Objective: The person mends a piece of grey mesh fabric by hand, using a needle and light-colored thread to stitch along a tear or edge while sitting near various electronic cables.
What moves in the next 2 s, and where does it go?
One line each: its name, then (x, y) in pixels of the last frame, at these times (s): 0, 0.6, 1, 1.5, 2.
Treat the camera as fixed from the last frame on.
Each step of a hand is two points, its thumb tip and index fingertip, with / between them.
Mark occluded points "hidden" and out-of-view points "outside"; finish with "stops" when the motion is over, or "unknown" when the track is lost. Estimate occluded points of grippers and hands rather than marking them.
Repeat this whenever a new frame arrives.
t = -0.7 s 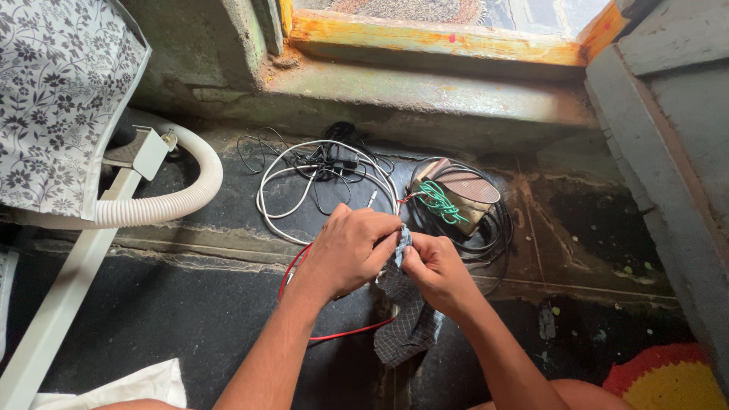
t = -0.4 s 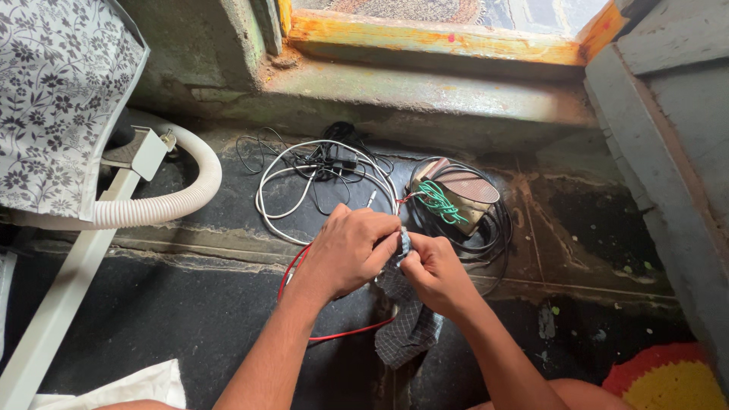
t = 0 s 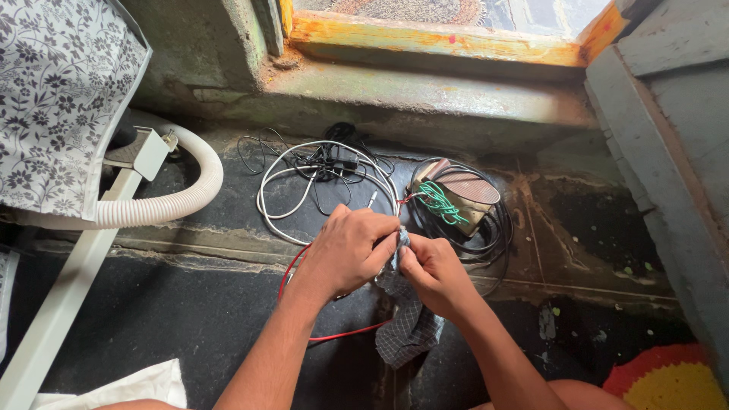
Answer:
grey checkered cloth: (407, 312) (404, 309) (403, 308) (399, 302) (381, 306)
red cable: (286, 279) (286, 277) (286, 271) (287, 269) (308, 327)
right hand: (400, 248)/(402, 264) (409, 238)/(411, 260) (393, 253)/(383, 259) (401, 237)/(403, 263) (396, 256)/(375, 232)

